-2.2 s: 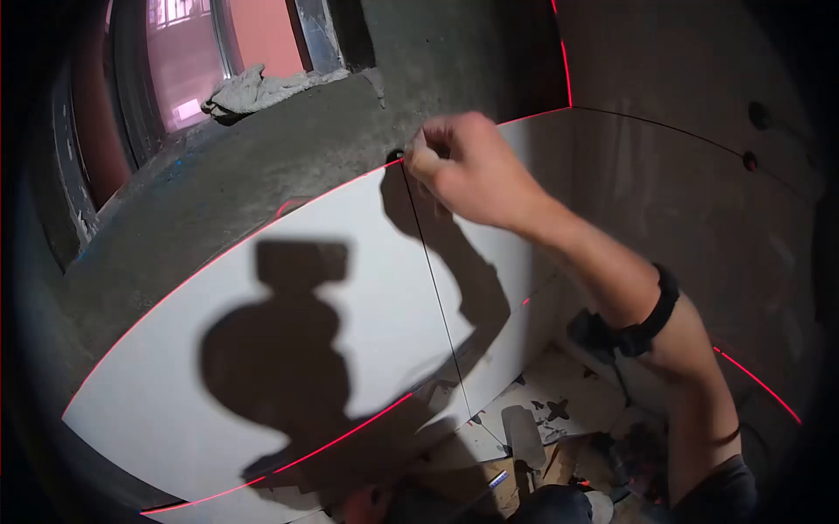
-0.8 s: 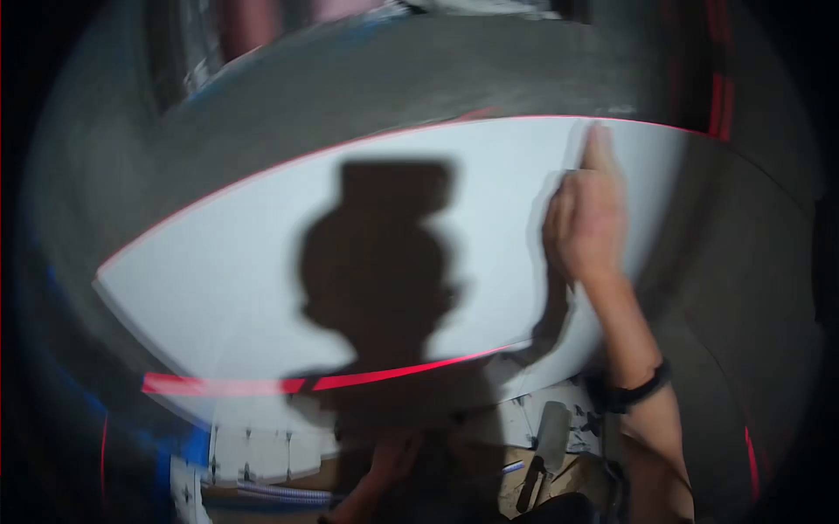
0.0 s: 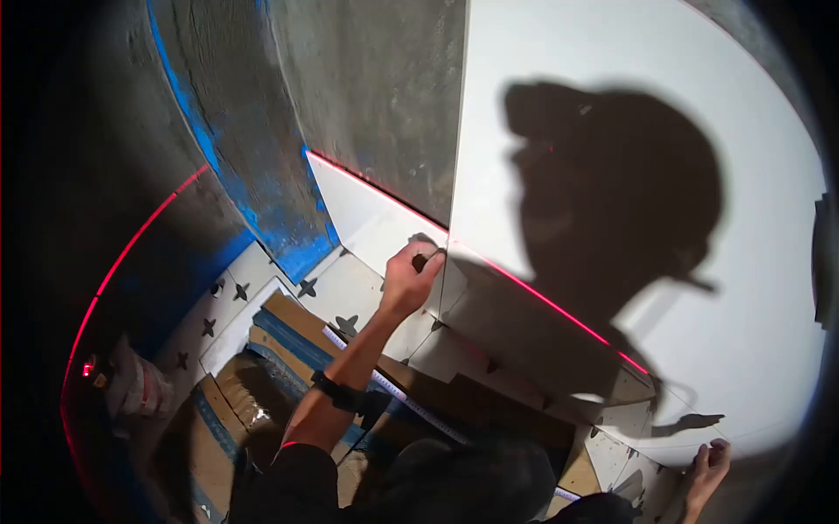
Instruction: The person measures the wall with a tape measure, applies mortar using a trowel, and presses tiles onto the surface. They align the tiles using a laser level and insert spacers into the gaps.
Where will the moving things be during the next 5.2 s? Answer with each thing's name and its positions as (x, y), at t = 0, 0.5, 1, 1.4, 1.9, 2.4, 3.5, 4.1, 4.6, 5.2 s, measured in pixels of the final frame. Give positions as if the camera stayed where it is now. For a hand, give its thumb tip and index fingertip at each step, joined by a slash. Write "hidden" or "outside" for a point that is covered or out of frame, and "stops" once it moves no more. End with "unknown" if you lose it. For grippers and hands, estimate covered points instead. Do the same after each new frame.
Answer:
small dark wedge tool: hidden hidden (552, 397) (517, 371) (533, 376) (541, 401) (561, 435) (568, 438) (564, 438) (561, 446)
left hand: (441, 256)/(436, 257) (441, 239)/(448, 241) (428, 290)/(436, 295) (413, 322)/(419, 328) (425, 345)/(429, 347) (435, 299)/(439, 299) (444, 241)/(450, 249) (443, 242)/(449, 251) (427, 249)/(432, 256) (421, 312)/(421, 309)
right hand: (709, 444)/(709, 450) (604, 422)/(606, 424) (553, 384)/(557, 383) (519, 373)/(521, 367) (529, 385)/(533, 380) (541, 398)/(542, 397) (569, 421)/(569, 420) (577, 424)/(577, 423) (575, 426)/(574, 426) (571, 434)/(571, 433)

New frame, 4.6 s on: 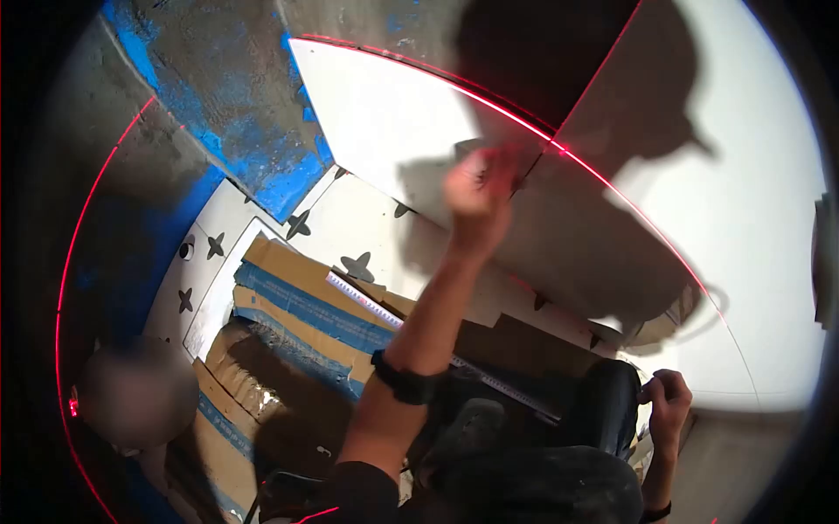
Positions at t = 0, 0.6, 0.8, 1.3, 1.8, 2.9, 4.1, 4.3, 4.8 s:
left hand: (506, 158)/(508, 169) (454, 241)/(453, 238) (455, 241)/(454, 238) (457, 240)/(455, 235) (454, 242)/(452, 237) (348, 181)/(338, 178) (346, 173)/(345, 172) stops
right hand: (656, 380)/(654, 379) (649, 387)/(648, 386) (638, 378)/(638, 377) (522, 343)/(520, 335) (495, 330)/(496, 323) stops

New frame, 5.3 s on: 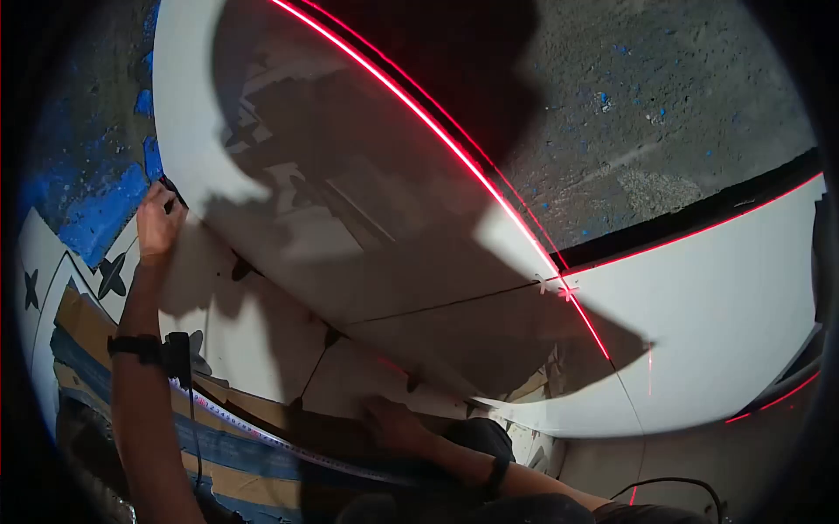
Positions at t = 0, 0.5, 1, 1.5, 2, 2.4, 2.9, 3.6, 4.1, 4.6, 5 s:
left hand: (175, 203)/(171, 203) (172, 190)/(167, 175) (420, 168)/(439, 113) (416, 211)/(445, 137) (217, 246)/(203, 227) (192, 235)/(175, 216) (172, 202)/(171, 203) (172, 202)/(172, 204) (173, 204)/(173, 204) (181, 164)/(163, 135) (525, 274)/(489, 293)

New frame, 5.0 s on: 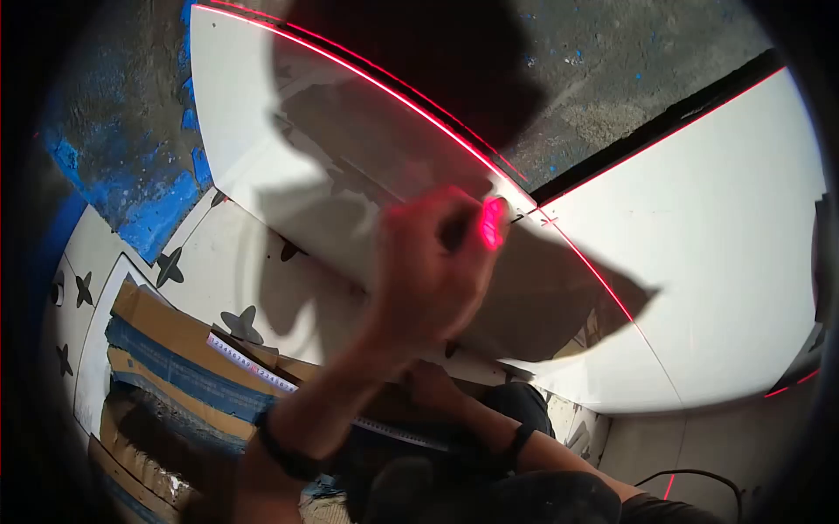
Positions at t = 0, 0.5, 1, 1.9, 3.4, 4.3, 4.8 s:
left hand: (495, 200)/(474, 223) (529, 219)/(526, 252) (375, 301)/(372, 301) (262, 215)/(253, 209) (226, 203)/(221, 203) (526, 223)/(526, 237) (441, 274)/(435, 278)
right hand: (405, 382)/(402, 368) (406, 388)/(404, 374) (407, 387)/(407, 372) (407, 386)/(409, 375) (406, 386)/(406, 372) (401, 378)/(399, 365) (485, 361)/(477, 354)

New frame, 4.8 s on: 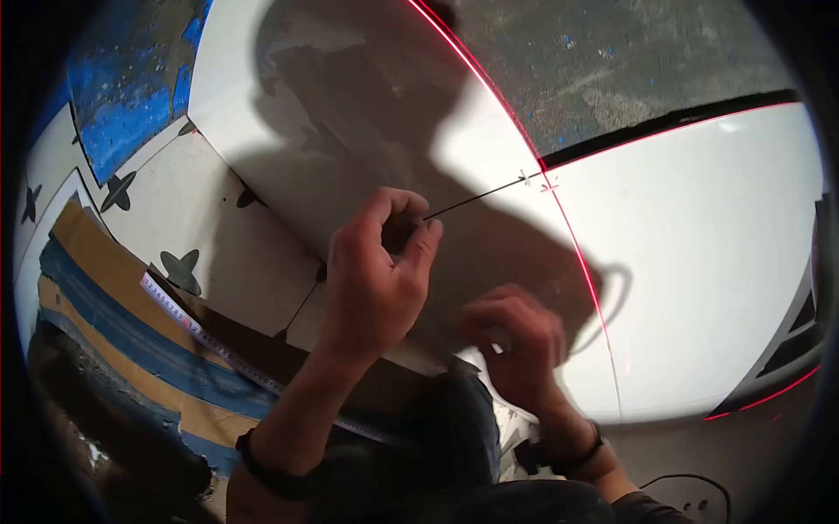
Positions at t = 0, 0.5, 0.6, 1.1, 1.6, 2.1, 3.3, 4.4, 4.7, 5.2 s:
left hand: (439, 217)/(429, 223) (516, 196)/(507, 190) (530, 204)/(524, 193) (543, 195)/(546, 190) (538, 203)/(540, 200) (528, 180)/(517, 180) (528, 179)/(518, 178) (541, 178)/(530, 176) (521, 174)/(521, 150) (540, 173)/(549, 158)
right hand: (463, 328)/(457, 318) (587, 167)/(583, 144) (583, 168)/(582, 146) (575, 178)/(575, 158) (566, 176)/(567, 159) (570, 181)/(562, 160) (564, 174)/(563, 162) (549, 394)/(551, 396) (539, 399)/(540, 401) (536, 404)/(537, 406)

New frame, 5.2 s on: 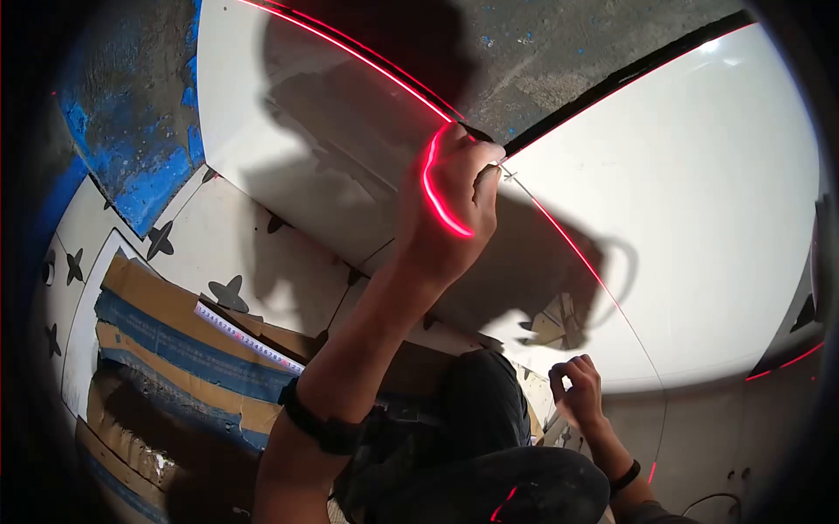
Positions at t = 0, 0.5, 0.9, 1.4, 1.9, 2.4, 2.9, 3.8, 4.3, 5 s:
left hand: (494, 166)/(496, 152) (502, 169)/(484, 151) (501, 168)/(483, 169) (510, 183)/(504, 184) (570, 268)/(564, 266) (675, 416)/(670, 417) (755, 373)/(769, 373) unknown
right hand: (557, 374)/(556, 376) (553, 371)/(553, 373) (546, 367)/(545, 369) (561, 379)/(562, 381) (599, 418)/(601, 420) (674, 431)/(673, 420) (590, 466)/(590, 467) (582, 451)/(583, 450) (766, 357)/(759, 360) (768, 353)/(764, 355)

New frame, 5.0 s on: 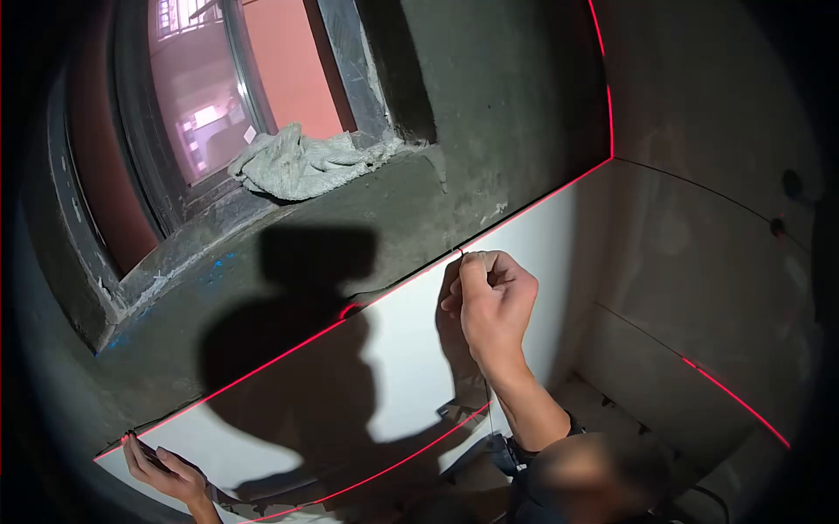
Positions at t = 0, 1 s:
right hand: (468, 256)/(461, 279) (471, 260)/(480, 258)

